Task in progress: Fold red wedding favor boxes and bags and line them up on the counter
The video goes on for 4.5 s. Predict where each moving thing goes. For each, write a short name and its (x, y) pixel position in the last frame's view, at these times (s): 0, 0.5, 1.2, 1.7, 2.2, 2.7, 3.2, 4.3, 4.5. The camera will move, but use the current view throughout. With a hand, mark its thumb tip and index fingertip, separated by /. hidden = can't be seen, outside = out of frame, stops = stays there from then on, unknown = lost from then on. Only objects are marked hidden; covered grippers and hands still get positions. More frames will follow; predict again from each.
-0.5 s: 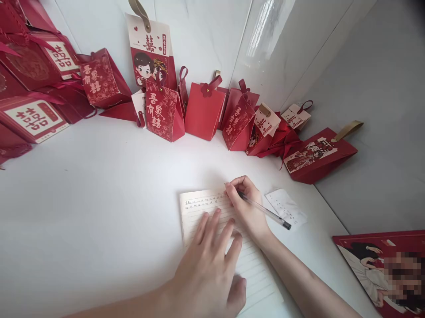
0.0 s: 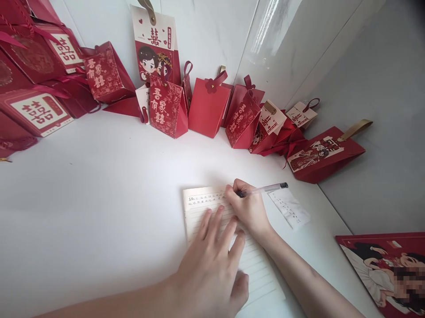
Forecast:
black and clear pen: (262, 190) (261, 189) (273, 197) (284, 309) stops
red favor box with couple picture and gold loop: (322, 155) (322, 155) (322, 155) (322, 155) (316, 159) (296, 134) (183, 210) (180, 249) (176, 254)
left hand: (248, 274)/(245, 234) (249, 275)/(245, 235) (249, 275)/(243, 236) (243, 268)/(239, 235) (231, 237)/(235, 224) (189, 192)/(196, 179) (168, 181)/(162, 191) (179, 215)/(201, 214) (173, 218)/(208, 213)
right hand: (230, 187)/(242, 199) (231, 188)/(243, 199) (242, 176)/(244, 180) (261, 177)/(248, 165) (343, 156)/(334, 149) (351, 131)/(329, 130) (208, 192)/(212, 178) (212, 215)/(192, 221) (209, 218)/(188, 224)

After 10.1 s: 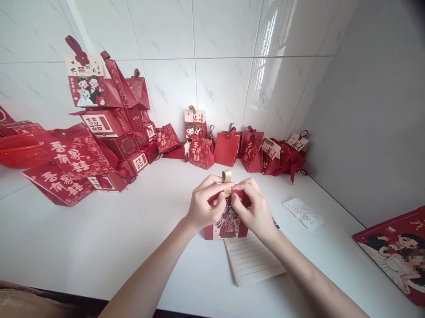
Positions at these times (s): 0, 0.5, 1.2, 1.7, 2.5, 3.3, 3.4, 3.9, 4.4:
red favor box with couple picture and gold loop: (226, 218) (226, 219) (226, 219) (226, 214) (249, 180) (235, 169) (234, 170) (224, 176) (226, 176)
left hand: (223, 191)/(236, 185) (222, 191)/(236, 185) (225, 192)/(236, 185) (222, 191)/(235, 182) (238, 208)/(225, 169) (210, 174)/(217, 164) (217, 177)/(217, 161) (221, 186)/(210, 162) (196, 172)/(215, 175)
right hand: (234, 192)/(231, 196) (233, 192)/(231, 196) (233, 192)/(231, 197) (234, 196)/(235, 181) (266, 169)/(256, 168) (253, 176)/(244, 173) (256, 172)/(247, 170) (255, 171)/(236, 175) (245, 188)/(236, 188)

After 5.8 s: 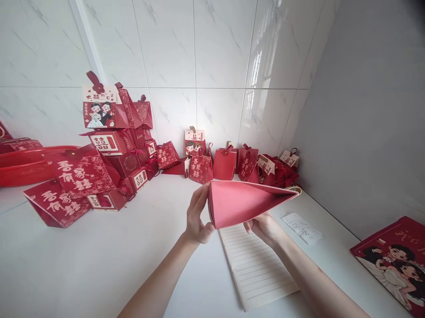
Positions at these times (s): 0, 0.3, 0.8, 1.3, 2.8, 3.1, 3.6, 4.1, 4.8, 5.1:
red favor box with couple picture and gold loop: (244, 201) (243, 201) (242, 194) (240, 196) (240, 212) (241, 213) (246, 219) stops
left hand: (213, 226)/(216, 192) (211, 222)/(208, 185) (226, 197)/(218, 188) (218, 190)/(227, 200) (236, 212)/(225, 197) (236, 212)/(225, 197) (240, 219)/(231, 208) stops
right hand: (243, 213)/(245, 215) (244, 213)/(244, 211) (261, 186)/(257, 198) (259, 188)/(261, 203) (260, 192)/(255, 202) (260, 193)/(255, 203) (254, 194)/(257, 197) (251, 196)/(257, 199) (257, 192)/(257, 200) (254, 191)/(255, 198)

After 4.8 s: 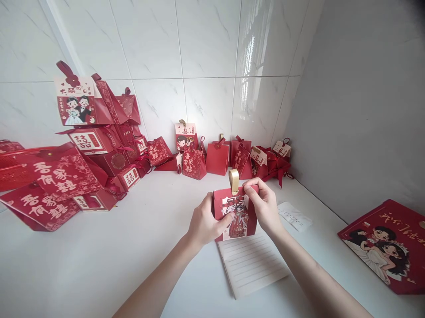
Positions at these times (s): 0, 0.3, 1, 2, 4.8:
red favor box with couple picture and gold loop: (235, 213) (234, 213) (202, 189) (205, 194) hidden
left hand: (231, 213)/(223, 201) (230, 212)/(223, 199) (198, 190)/(193, 192) (190, 177)/(194, 184) unknown
right hand: (246, 185)/(247, 192) (243, 184)/(245, 191) (234, 192)/(227, 190) (225, 224)/(225, 232) unknown

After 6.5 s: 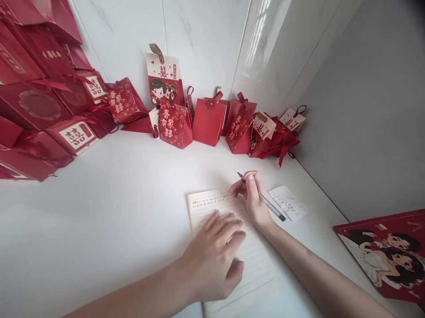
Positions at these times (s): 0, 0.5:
right hand: (249, 172)/(244, 181) (227, 187)/(240, 199)

